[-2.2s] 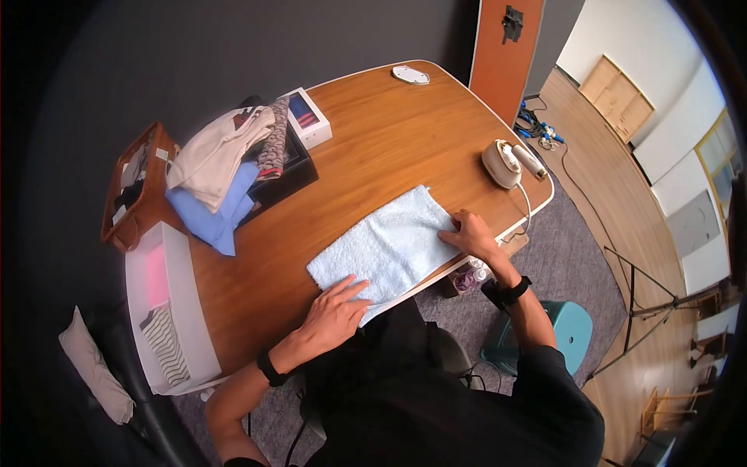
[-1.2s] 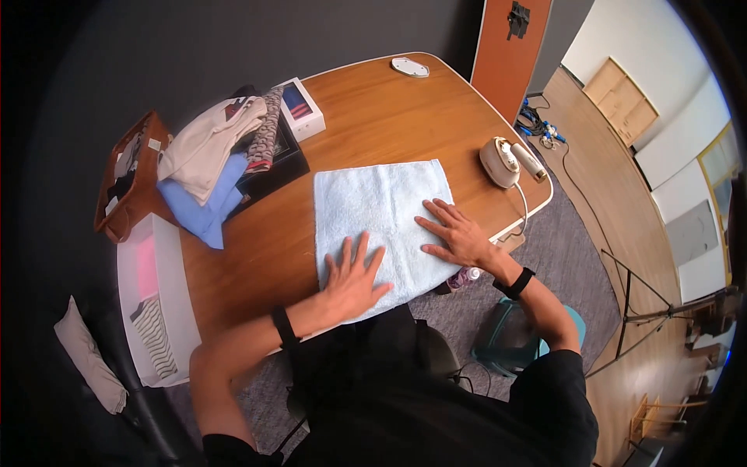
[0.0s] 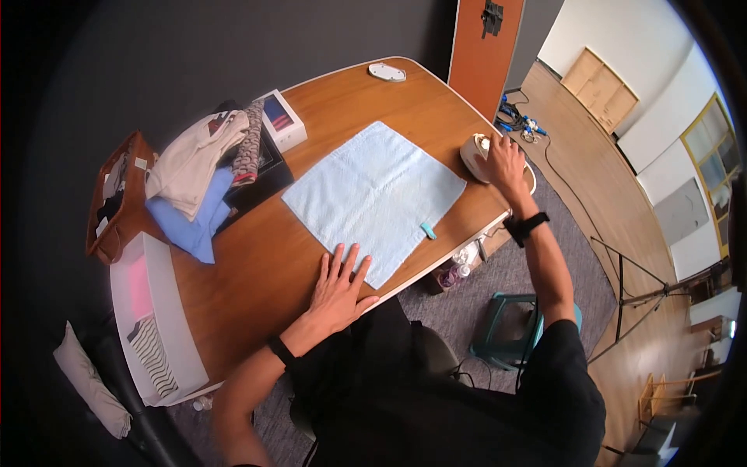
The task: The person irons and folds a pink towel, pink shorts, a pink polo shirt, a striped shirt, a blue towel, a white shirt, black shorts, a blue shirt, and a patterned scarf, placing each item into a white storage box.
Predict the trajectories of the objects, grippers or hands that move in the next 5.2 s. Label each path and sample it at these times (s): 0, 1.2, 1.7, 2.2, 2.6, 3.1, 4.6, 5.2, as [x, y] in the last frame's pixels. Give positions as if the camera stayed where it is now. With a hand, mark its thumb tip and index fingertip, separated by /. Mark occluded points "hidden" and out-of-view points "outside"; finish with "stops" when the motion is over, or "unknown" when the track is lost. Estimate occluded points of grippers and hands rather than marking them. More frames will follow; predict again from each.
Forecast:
small cream iron: [482, 159] [422, 213] [473, 172] [419, 190] [474, 162] [390, 202] [430, 140] [383, 145]
left hand: [375, 301]/[368, 258] [366, 306]/[377, 282] [364, 307]/[377, 283] [365, 311]/[385, 290] [363, 313]/[387, 292] [359, 309]/[377, 279] [357, 310]/[370, 280] [357, 309]/[370, 286]
right hand: [477, 158]/[492, 140] [424, 218]/[445, 201] [470, 173]/[487, 166] [420, 195]/[440, 181] [470, 165]/[486, 160] [394, 209]/[410, 188] [426, 144]/[441, 128] [380, 146]/[398, 133]

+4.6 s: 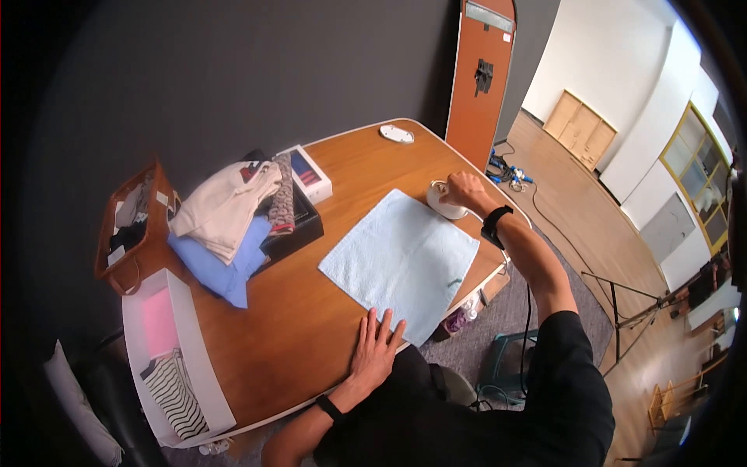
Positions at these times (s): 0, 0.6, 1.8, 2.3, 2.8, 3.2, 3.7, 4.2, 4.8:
small cream iron: [446, 198] [407, 203] [423, 217] [460, 211] [402, 258] [409, 252] [461, 216] [415, 304] [435, 267]
left hand: [390, 349]/[404, 321] [390, 349]/[402, 327] [390, 353]/[400, 319] [389, 349]/[400, 318] [392, 355]/[390, 317] [392, 353]/[388, 319] [397, 350]/[384, 311] [393, 351]/[402, 332] [393, 348]/[398, 330]
right hand: [442, 202]/[453, 188] [403, 204]/[417, 193] [424, 223]/[434, 207] [456, 211]/[469, 203] [404, 265]/[420, 247] [411, 255]/[424, 241] [457, 216]/[470, 209] [422, 311]/[437, 293] [441, 271]/[458, 261]

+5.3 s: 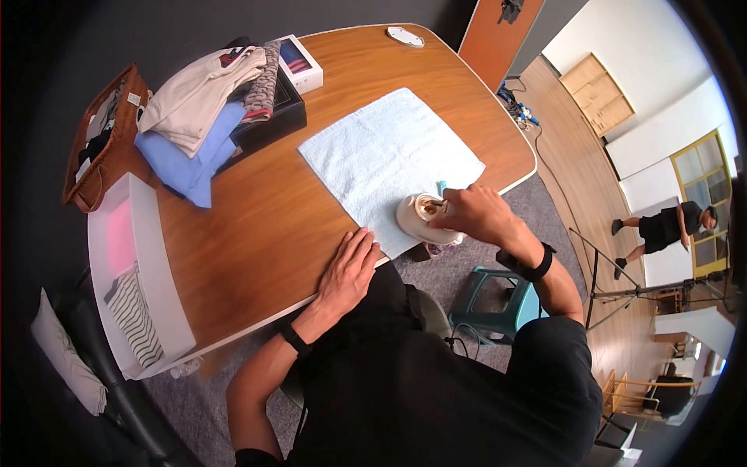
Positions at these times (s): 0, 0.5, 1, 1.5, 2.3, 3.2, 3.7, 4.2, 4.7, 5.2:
light blue towel: [393, 167] [393, 167] [387, 170] [375, 195] [379, 189] [358, 198] [365, 194] [392, 197] [375, 197] [389, 189]
small cream iron: [428, 218] [380, 196] [400, 173] [433, 159] [466, 147] [345, 183] [412, 121] [383, 159] [390, 142] [377, 161]
left hand: [371, 266]/[376, 246] [374, 275]/[396, 254] [375, 277]/[388, 259] [339, 276]/[311, 258] [369, 293]/[379, 245] [368, 270]/[384, 238] [375, 268]/[392, 241] [397, 269]/[413, 244] [365, 262]/[384, 228] [386, 264]/[394, 212]
right hand: [434, 224]/[450, 205] [387, 198]/[392, 179] [403, 182]/[420, 163] [444, 163]/[456, 147] [471, 155]/[484, 144] [352, 190]/[364, 165] [412, 124]/[425, 112] [391, 165]/[404, 143] [395, 146]/[406, 129] [383, 166]/[396, 144]

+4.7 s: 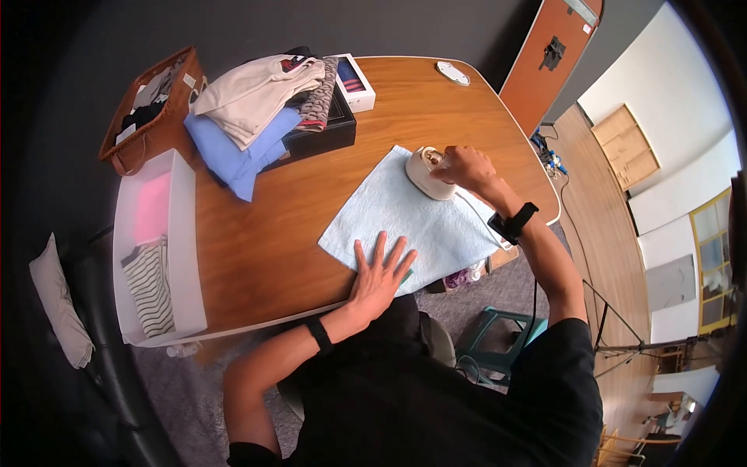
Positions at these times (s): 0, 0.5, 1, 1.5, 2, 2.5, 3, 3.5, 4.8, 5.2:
light blue towel: [409, 222] [422, 217] [420, 221] [424, 218] [423, 222] [426, 216] [432, 215] [428, 208] [440, 182] [437, 193]
small cream iron: [431, 173] [417, 189] [418, 165] [434, 153] [426, 159] [447, 199] [503, 173] [481, 199] [531, 192] [486, 220]
left hand: [389, 281]/[413, 252] [409, 286]/[424, 239] [396, 303]/[424, 252] [395, 300]/[424, 252] [395, 299]/[424, 252] [399, 302]/[425, 252] [409, 298]/[423, 244] [397, 260]/[410, 216] [444, 259]/[455, 224] [428, 282]/[449, 259]
right hand: [435, 177]/[446, 163] [423, 194]/[437, 176] [420, 169]/[434, 157] [436, 158]/[450, 148] [427, 161]/[441, 152] [454, 205]/[466, 190] [501, 178]/[513, 169] [484, 204]/[496, 195] [534, 200]/[546, 195] [493, 229]/[509, 220]

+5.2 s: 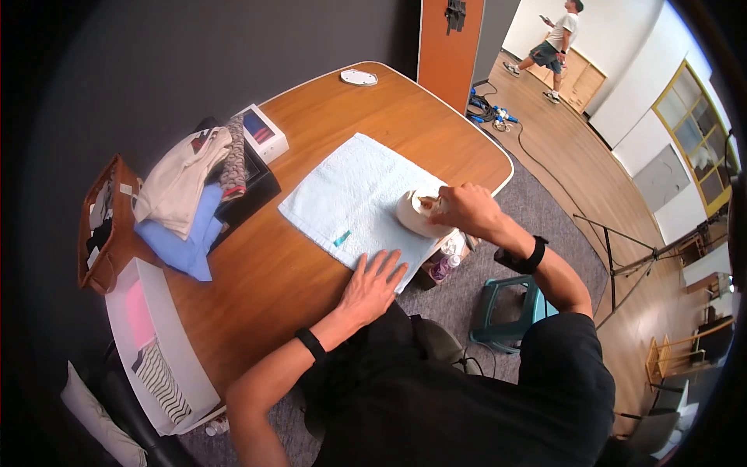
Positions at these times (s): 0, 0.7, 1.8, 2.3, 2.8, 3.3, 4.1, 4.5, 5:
light blue towel: [368, 207] [369, 214] [357, 231] [367, 244] [358, 247] [373, 223] stops
small cream iron: [424, 214] [469, 190] [421, 178] [430, 191] [388, 209] [443, 167] [394, 181] [414, 154] [372, 157]
left hand: [393, 294]/[404, 265] [372, 307]/[398, 276] [403, 288]/[414, 254] [388, 312]/[406, 290] [375, 316]/[362, 276] [361, 275]/[361, 238] [378, 323]/[368, 269] unknown
right hand: [433, 220]/[448, 203] [473, 194]/[489, 185] [425, 179]/[433, 166] [438, 194]/[449, 180] [394, 214]/[402, 193] [447, 169]/[457, 158] [396, 182]/[407, 170] [411, 156]/[424, 144] [371, 158]/[385, 147]

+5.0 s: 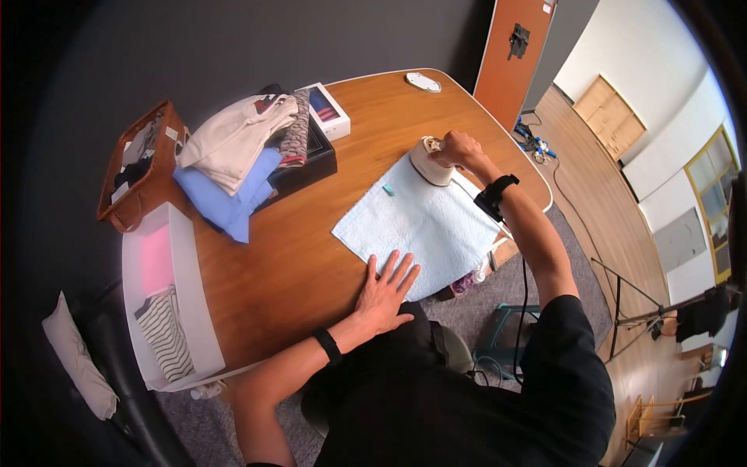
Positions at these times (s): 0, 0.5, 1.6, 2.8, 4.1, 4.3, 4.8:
small cream iron: [432, 160] [440, 152] [478, 164] [416, 205] [428, 164] [423, 185] [456, 214]
right hand: [431, 160]/[446, 154] [438, 150]/[452, 145] [477, 166]/[488, 159] [420, 207]/[430, 191] [428, 166]/[441, 159] [429, 189]/[440, 174] [462, 216]/[475, 205]

